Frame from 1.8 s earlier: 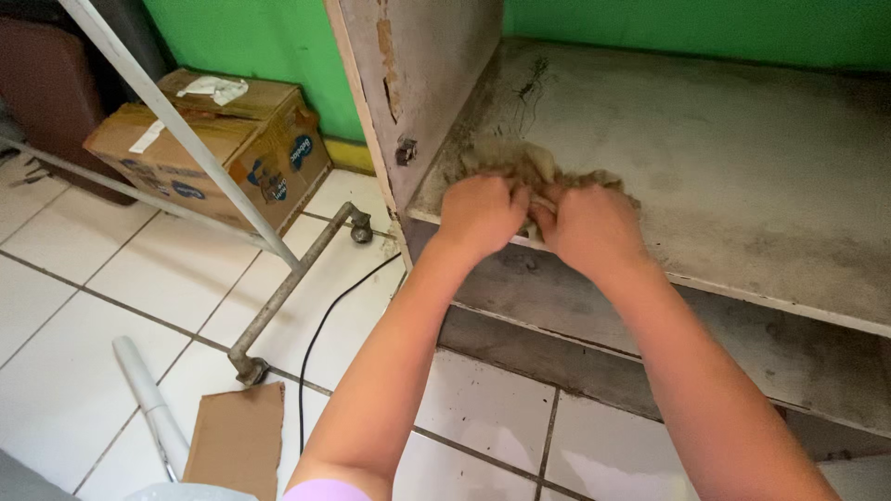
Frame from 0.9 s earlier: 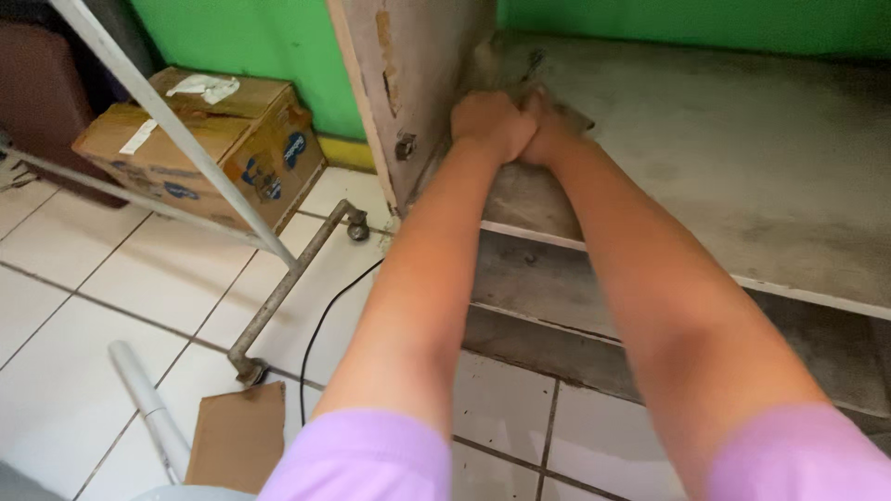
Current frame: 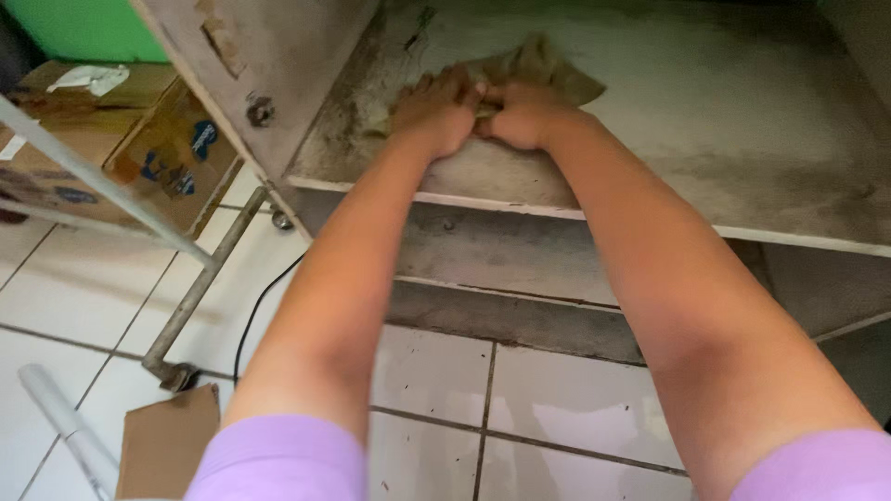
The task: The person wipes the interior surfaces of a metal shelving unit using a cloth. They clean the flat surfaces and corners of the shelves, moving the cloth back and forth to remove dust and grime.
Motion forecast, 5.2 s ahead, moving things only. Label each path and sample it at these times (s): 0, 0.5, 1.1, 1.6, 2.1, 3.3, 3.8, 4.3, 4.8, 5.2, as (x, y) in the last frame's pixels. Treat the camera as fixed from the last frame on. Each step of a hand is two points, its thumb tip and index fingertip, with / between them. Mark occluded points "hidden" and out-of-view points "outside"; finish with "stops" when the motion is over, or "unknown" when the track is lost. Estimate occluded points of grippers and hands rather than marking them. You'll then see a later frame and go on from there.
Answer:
dirty beige cloth: (501, 81) (564, 166) (434, 87) (424, 92) (420, 95) (426, 98) (431, 114) (491, 20) (461, 27) (492, 15)
left hand: (478, 84)/(462, 56) (566, 184)/(553, 158) (405, 119)/(360, 39) (417, 120)/(387, 68) (412, 120)/(381, 77) (398, 132)/(381, 87) (394, 137)/(388, 106) (452, 50)/(473, 1) (457, 50)/(444, 21) (469, 24)/(470, 2)
right hand: (475, 128)/(475, 94) (577, 165)/(572, 160) (415, 150)/(405, 78) (415, 135)/(409, 88) (416, 119)/(416, 83) (436, 136)/(446, 89) (466, 143)/(447, 110) (520, 48)/(499, 29) (470, 40)/(471, 1) (505, 43)/(506, 15)

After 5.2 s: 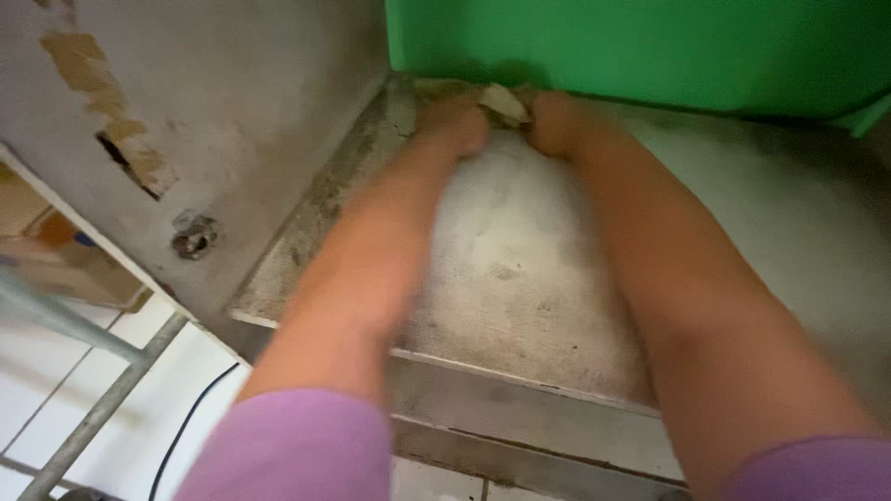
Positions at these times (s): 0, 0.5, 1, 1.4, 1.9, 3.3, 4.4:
dirty beige cloth: (498, 104) (746, 138) (887, 201) outside outside (779, 324) (792, 409)
left hand: (471, 112)/(475, 88) (741, 167)/(743, 122) outside/(885, 201) outside outside (775, 336)/(758, 283) (721, 427)/(749, 382)
right hand: (510, 137)/(514, 105) (771, 179)/(772, 146) outside outside outside (730, 391)/(866, 264) (742, 423)/(795, 392)

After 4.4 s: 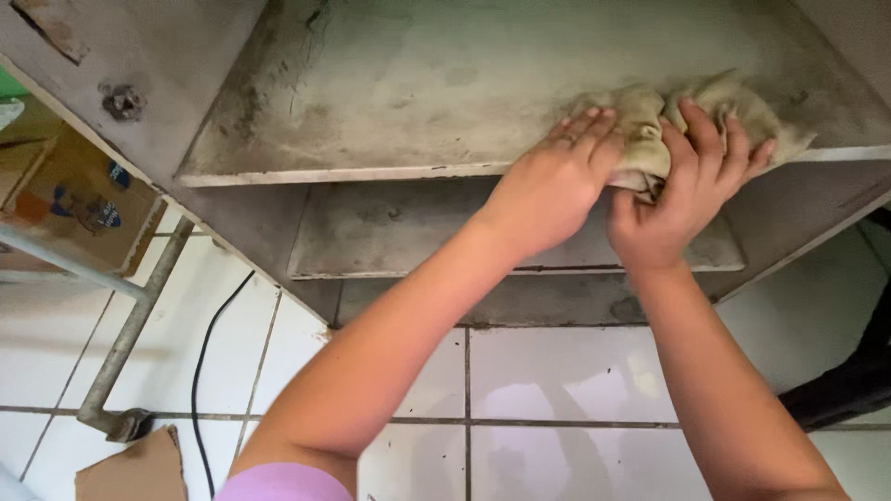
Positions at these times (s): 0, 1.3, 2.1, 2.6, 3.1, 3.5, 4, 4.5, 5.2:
dirty beige cloth: (654, 134) (520, 123) (219, 119) (218, 175) (310, 61) (261, 39) (255, 86) (248, 66) (264, 144)
left hand: (606, 170)/(621, 123) (466, 153)/(492, 91) (187, 166)/(187, 119) (237, 211)/(204, 185) (311, 106)/(244, 48) (319, 76)/(240, 24) (292, 104)/(270, 100) (299, 138)/(237, 74) (320, 194)/(285, 157)
right hand: (622, 162)/(658, 121) (494, 210)/(540, 63) (229, 190)/(225, 79) (271, 182)/(198, 161) (314, 64)/(310, 43) (327, 52)/(324, 36) (281, 73)/(270, 57) (302, 50)/(268, 27) (250, 127)/(218, 127)

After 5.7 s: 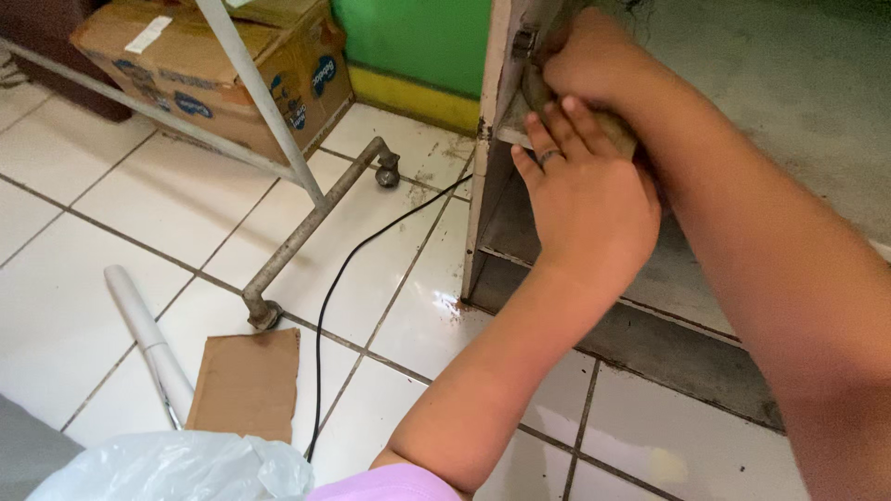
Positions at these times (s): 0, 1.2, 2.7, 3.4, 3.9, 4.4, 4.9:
dirty beige cloth: (578, 109) (563, 102) (625, 79) (610, 61) (599, 97) (584, 68) (585, 79)
left hand: (643, 174)/(569, 95) (671, 209)/(613, 118) (664, 198)/(638, 105) (646, 95)/(588, 40) (671, 96)/(626, 88) (653, 101)/(615, 73) (662, 133)/(652, 133)
right hand: (554, 69)/(548, 64) (566, 71)/(553, 61) (616, 3)/outside (564, 15)/(571, 1) (554, 83)/(521, 75) (571, 47)/(552, 30) (532, 80)/(517, 64)

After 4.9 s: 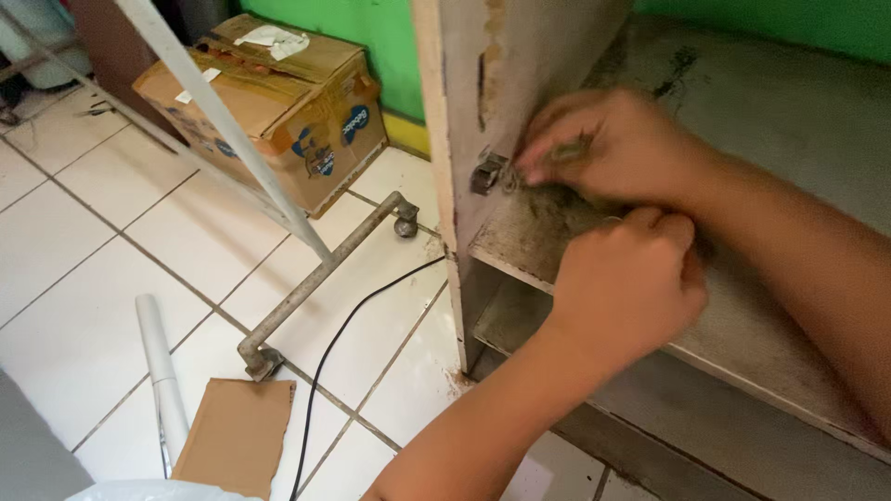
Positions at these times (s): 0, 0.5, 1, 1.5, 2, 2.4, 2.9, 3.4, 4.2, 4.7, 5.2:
dirty beige cloth: (592, 188) (667, 196) (661, 154) (632, 196) (559, 211) (643, 169) (634, 134) (657, 159) (652, 113) (630, 119) (646, 115)
left hand: (681, 260)/(669, 256) (684, 260)/(669, 262) (677, 257)/(663, 255) (678, 256)/(664, 260) (693, 289)/(680, 285) (695, 255)/(672, 214) (712, 253)/(661, 145) (696, 208)/(626, 157) (690, 226)/(650, 157) (698, 229)/(659, 168) (701, 224)/(670, 202)
right hand: (532, 182)/(515, 165) (604, 146)/(566, 128) (599, 103)/(595, 94) (544, 168)/(533, 157) (525, 217)/(508, 210) (575, 110)/(591, 105) (617, 80)/(597, 71) (569, 122)/(565, 107) (627, 51)/(636, 41) (614, 54)/(634, 58) (592, 67)/(618, 57)

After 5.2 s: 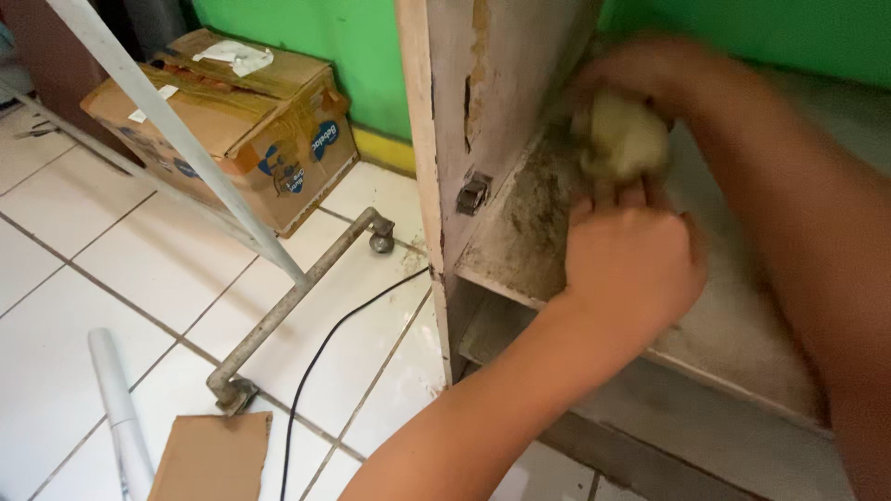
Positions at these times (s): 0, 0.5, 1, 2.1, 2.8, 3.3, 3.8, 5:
dirty beige cloth: (624, 134) (588, 167) (606, 155) (575, 199) (558, 175) (618, 185) (655, 173) (542, 204)
left hand: (681, 241)/(650, 219) (694, 235)/(657, 148) (710, 250)/(667, 187) (699, 258)/(667, 247) (710, 241)/(667, 169) (776, 345)/(826, 338) (784, 371)/(813, 336) (717, 418)/(748, 392)
right hand: (570, 85)/(594, 76) (543, 156)/(552, 146) (570, 104)/(590, 93) (530, 175)/(543, 152) (556, 135)/(568, 129) (503, 239)/(504, 233) (525, 209)/(544, 204) (521, 210)/(514, 192)

